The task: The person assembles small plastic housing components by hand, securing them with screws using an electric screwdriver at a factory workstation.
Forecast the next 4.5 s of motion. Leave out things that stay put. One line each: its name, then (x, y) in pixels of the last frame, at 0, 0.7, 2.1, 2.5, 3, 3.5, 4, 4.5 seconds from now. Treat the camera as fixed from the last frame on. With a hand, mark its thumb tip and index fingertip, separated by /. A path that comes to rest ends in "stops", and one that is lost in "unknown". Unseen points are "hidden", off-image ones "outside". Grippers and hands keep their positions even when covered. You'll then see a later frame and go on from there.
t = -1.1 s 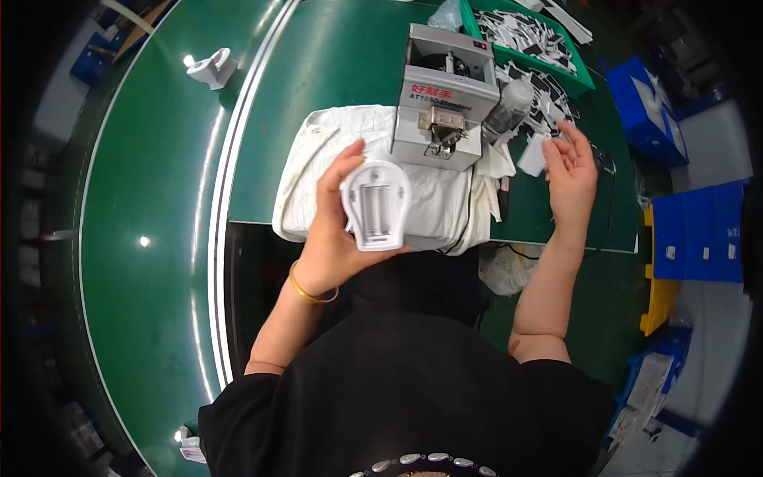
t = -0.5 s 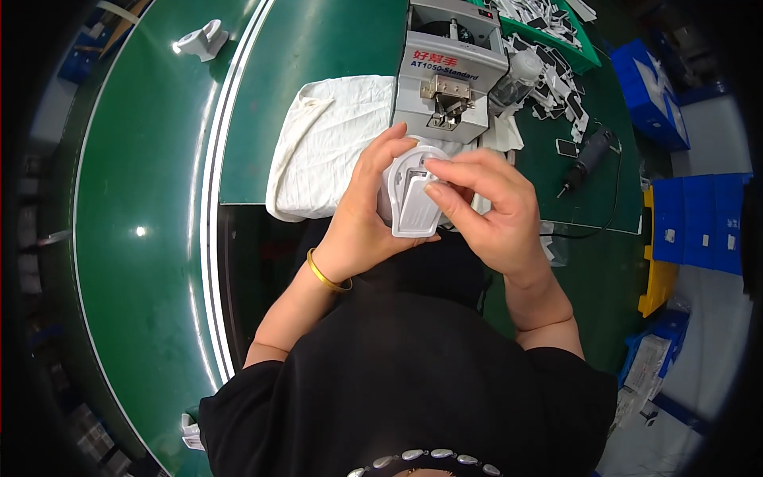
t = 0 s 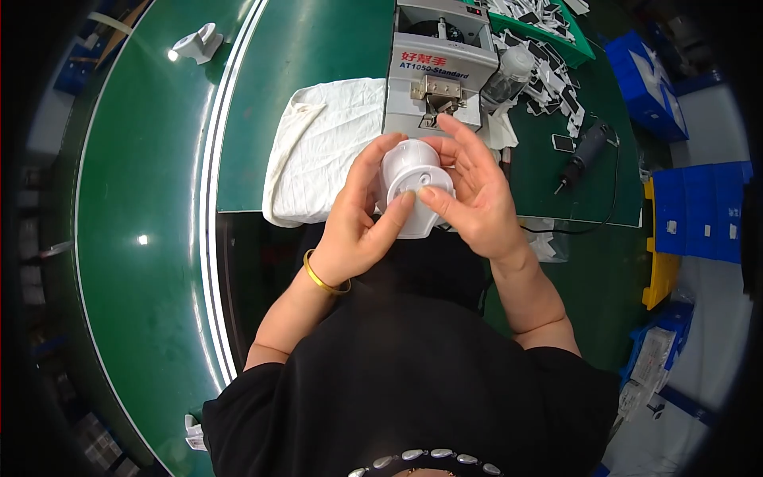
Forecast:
white plastic housing: (415, 188) (440, 198) (395, 195) (391, 195) (390, 195) (388, 195) (402, 200) (257, 122)
dark electric screwdriver: (585, 153) (588, 153) outside (369, 81) (281, 88) (289, 90) (536, 90) (597, 170)
left hand: (410, 201)/(394, 138) (434, 243)/(415, 156) (420, 235)/(432, 194) (420, 235)/(431, 193) unknown
right hand: (426, 194)/(442, 119) (578, 145)/(594, 149) (488, 33)/outside (464, 118)/(482, 61) (428, 125)/(449, 75) (423, 125)/(443, 78) (554, 80)/(551, 54) (597, 143)/(599, 147)

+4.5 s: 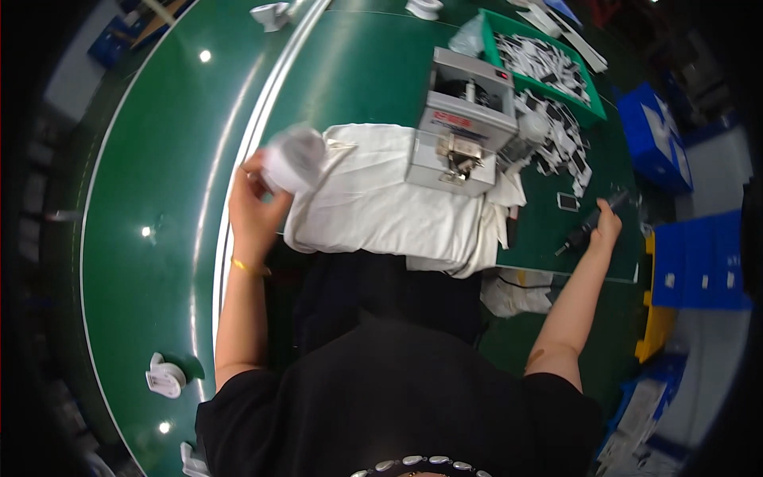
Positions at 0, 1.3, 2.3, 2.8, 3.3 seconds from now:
white plastic housing: (293, 160) (228, 108) stops
dark electric screwdriver: (593, 223) (598, 205) stops
white plastic housing: (165, 377) (182, 259) (391, 249) (397, 239) (400, 238)
white battery cover: hidden (578, 175) (560, 173) (434, 248) (406, 253)
left hand: (282, 185)/(264, 163) (147, 262)/(159, 233) (390, 265)/(382, 223) (378, 214)/(385, 193) (383, 214)/(391, 195)
right hand: (596, 196)/(598, 199) (569, 191)/(581, 186) (567, 189)/(567, 171) (456, 233)/(449, 207) (415, 243)/(413, 222)

